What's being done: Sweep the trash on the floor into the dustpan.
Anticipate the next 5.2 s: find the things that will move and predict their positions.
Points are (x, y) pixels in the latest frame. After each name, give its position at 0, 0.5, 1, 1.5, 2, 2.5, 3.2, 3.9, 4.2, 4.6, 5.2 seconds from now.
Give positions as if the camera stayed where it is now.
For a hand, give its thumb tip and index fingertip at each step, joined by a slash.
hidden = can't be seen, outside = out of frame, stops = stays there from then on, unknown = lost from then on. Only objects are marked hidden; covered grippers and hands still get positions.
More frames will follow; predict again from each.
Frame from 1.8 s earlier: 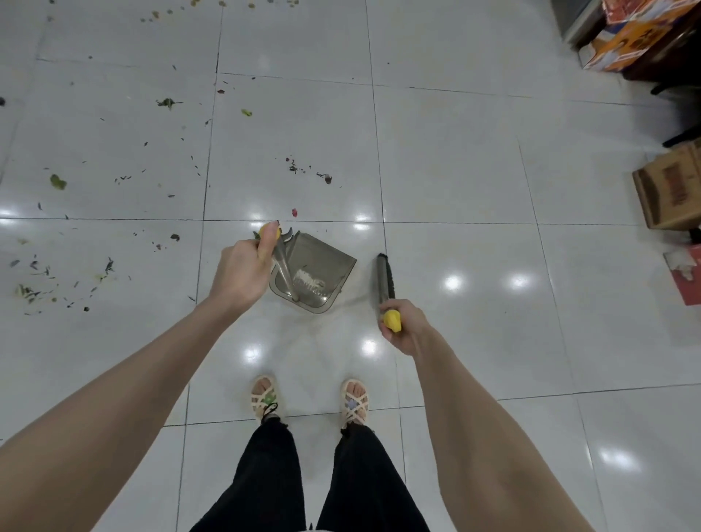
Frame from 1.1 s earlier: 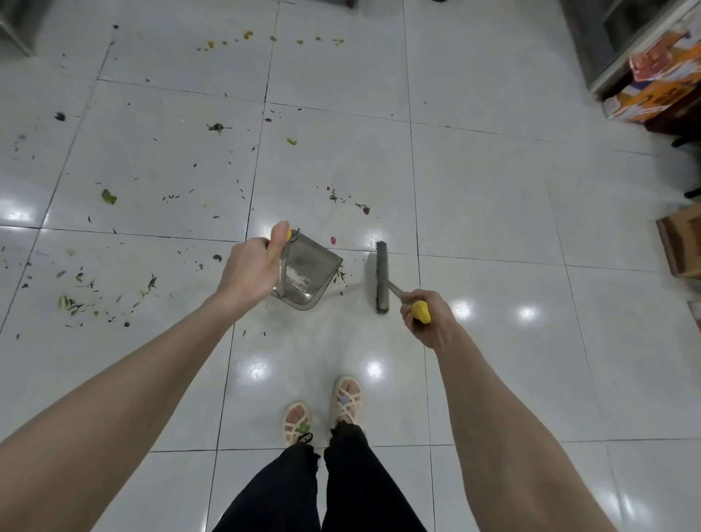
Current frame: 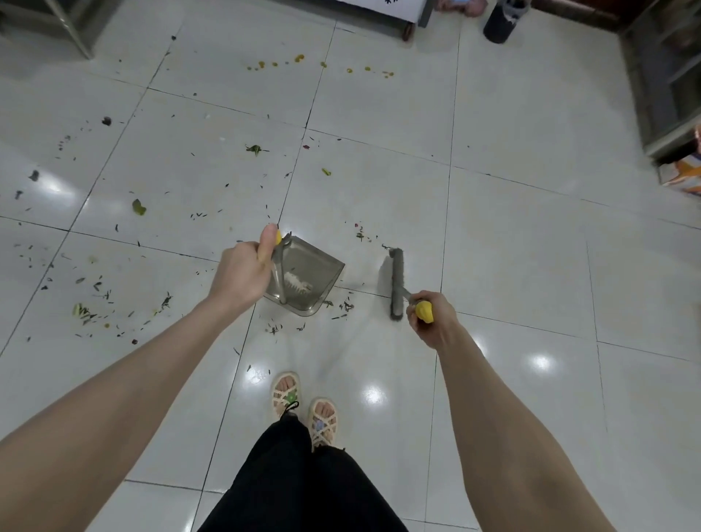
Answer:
gray long-handled dustpan: (306, 275) (287, 213) (263, 200) (255, 221) (300, 237) (279, 306) outside (299, 443) (350, 392) (364, 421) outside
gray broom with yellow handle tip: (400, 289) (371, 230) (341, 210) (335, 234) (367, 222) (329, 265) (268, 432) (343, 352) (390, 303) (381, 340) (368, 445)
left hand: (271, 220)/(260, 271) (257, 163)/(249, 213) (240, 151)/(230, 202) (222, 172)/(221, 223) (247, 189)/(255, 243) (203, 265)/(225, 318) outside (215, 448)/(252, 472) (277, 409)/(299, 426) (285, 459)/(313, 467) outside
right hand: (411, 300)/(415, 299) (368, 245)/(370, 243) (358, 228)/(360, 226) (333, 251)/(337, 249) (385, 225)/(388, 223) (356, 250)/(361, 243) (295, 381)/(300, 378) (369, 318)/(370, 315) (408, 279)/(412, 274) (404, 300)/(408, 301) (382, 382)/(388, 382)

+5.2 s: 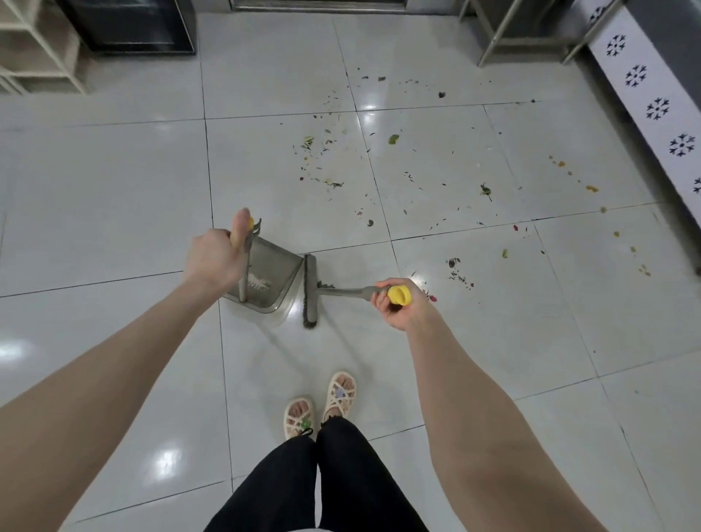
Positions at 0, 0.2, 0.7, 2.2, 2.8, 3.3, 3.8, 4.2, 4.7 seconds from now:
gray long-handled dustpan: (266, 274) (285, 272) (374, 245) (318, 178) (330, 169) (260, 96) (226, 30) outside (275, 8)
gray broom with yellow handle tip: (325, 291) (360, 289) (440, 265) (401, 227) (384, 184) (332, 124) (279, 59) (278, 40) (338, 64)
left hand: (246, 207)/(237, 260) (266, 206)/(257, 259) (343, 175)/(330, 223) (309, 107)/(288, 158) (310, 88)/(293, 142) (238, 23)/(229, 79) outside/(189, 11) outside outside
right hand: (377, 285)/(380, 286) (407, 282)/(410, 283) (470, 261)/(473, 262) (427, 233)/(431, 233) (422, 200)/(422, 201) (362, 125)/(365, 125) (312, 56)/(315, 57) (310, 36)/(310, 33) (366, 54)/(368, 60)

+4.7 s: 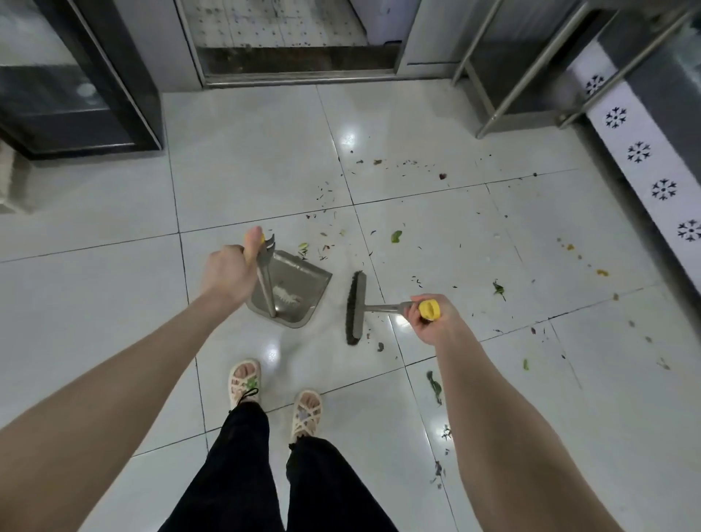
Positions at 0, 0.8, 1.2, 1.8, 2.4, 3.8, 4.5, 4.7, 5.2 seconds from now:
gray long-handled dustpan: (290, 287) (199, 201) (132, 158) (147, 161) (206, 179) (228, 177) (236, 91) (256, 84) (318, 106)
gray broom with yellow handle tip: (370, 308) (275, 225) (201, 181) (221, 180) (274, 208) (297, 186) (289, 116) (307, 119) (367, 161)
left hand: (257, 226)/(250, 271) (152, 120)/(151, 178) (88, 87)/(91, 148) (87, 90)/(97, 152) (181, 124)/(174, 174) (183, 109)/(184, 163) (206, 35)/(203, 85) (237, 34)/(231, 84) (304, 55)/(296, 95)
right hand: (408, 303)/(409, 302) (308, 211)/(313, 220) (238, 187)/(242, 187) (249, 195)/(249, 192) (317, 231)/(318, 225) (341, 209)/(341, 202) (321, 136)/(318, 129) (345, 140)/(343, 133) (400, 180)/(397, 178)

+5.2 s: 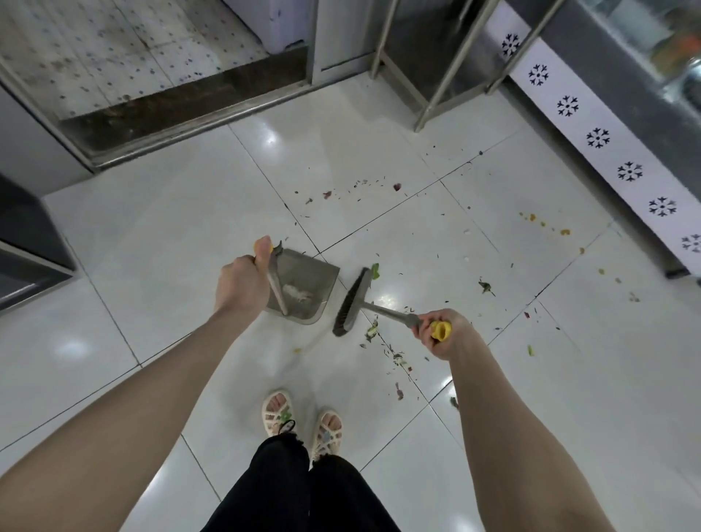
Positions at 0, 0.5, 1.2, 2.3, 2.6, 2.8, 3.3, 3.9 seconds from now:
gray long-handled dustpan: (300, 285) (286, 259) (256, 189) (332, 285) (316, 303) (328, 322) (439, 422) (480, 510)
gray broom with yellow handle tip: (369, 306) (345, 264) (304, 194) (389, 287) (360, 303) (378, 322) (479, 401) (510, 456)
left hand: (262, 235)/(265, 275) (249, 202)/(248, 248) (217, 141)/(222, 192) (301, 232)/(296, 266) (294, 250)/(287, 297) (315, 275)/(304, 321) (413, 372)/(397, 403) (455, 478)/(427, 501)
right hand: (417, 322)/(414, 322) (393, 278)/(391, 274) (341, 207)/(341, 200) (442, 319)/(438, 316) (412, 324)/(412, 322) (427, 345)/(425, 343) (537, 422)/(530, 418) (563, 465)/(562, 463)

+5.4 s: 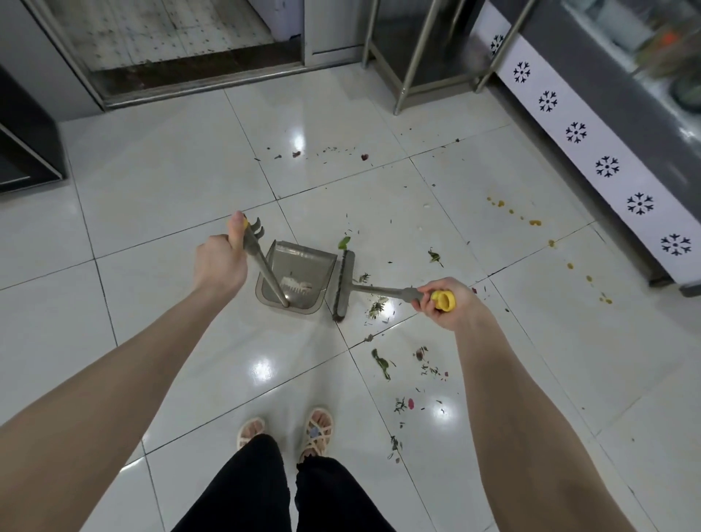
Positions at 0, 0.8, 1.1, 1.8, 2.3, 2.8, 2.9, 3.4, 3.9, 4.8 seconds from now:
gray long-handled dustpan: (297, 276) (199, 128) (219, 118) (270, 54) (226, 8) outside outside outside outside outside
gray broom with yellow handle tip: (361, 287) (255, 166) (293, 164) (312, 99) (275, 44) (205, 1) outside (200, 2) (231, 10) outside
left hand: (236, 208)/(244, 260) (166, 64)/(169, 120) (201, 62)/(199, 112) outside/(239, 36) outside outside outside outside outside outside
right hand: (419, 293)/(417, 291) (298, 179)/(301, 176) (334, 180)/(334, 178) (353, 100)/(355, 96) (313, 51)/(317, 44) (237, 13)/(239, 7) (223, 5)/outside (228, 13)/(227, 11) (253, 14)/(254, 11) outside

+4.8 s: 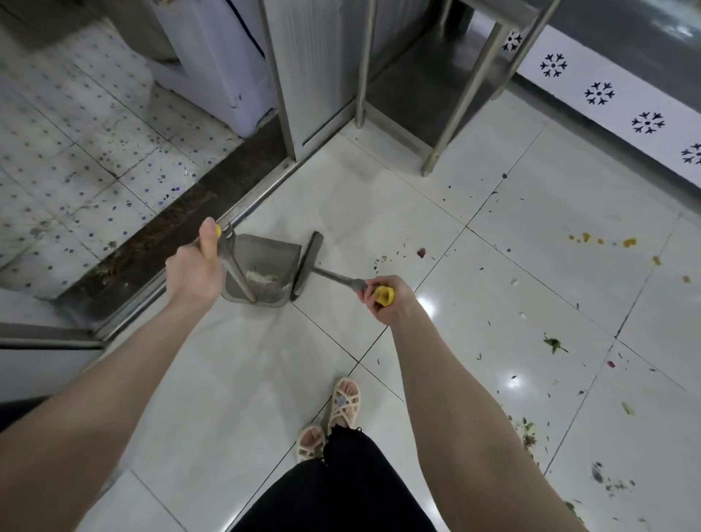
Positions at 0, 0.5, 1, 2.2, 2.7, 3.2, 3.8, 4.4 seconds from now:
gray long-handled dustpan: (262, 270) (332, 263) (303, 225) (394, 268) (390, 199) (391, 120) (426, 141) (414, 144)
gray broom with yellow handle tip: (322, 272) (397, 281) (358, 251) (448, 305) (434, 235) (423, 174) (466, 227) (427, 203)
left hand: (209, 219)/(210, 255) (274, 197)/(272, 235) (272, 152)/(268, 196) (386, 193)/(365, 230) (384, 126)/(363, 170) (398, 64)/(375, 109) (427, 89)/(403, 126) (423, 97)/(401, 129)
right hand: (368, 287)/(366, 284) (444, 293)/(447, 291) (409, 274)/(404, 271) (507, 358)/(500, 354) (485, 272)/(484, 270) (461, 204)/(461, 200) (502, 258)/(496, 252) (473, 245)/(470, 244)

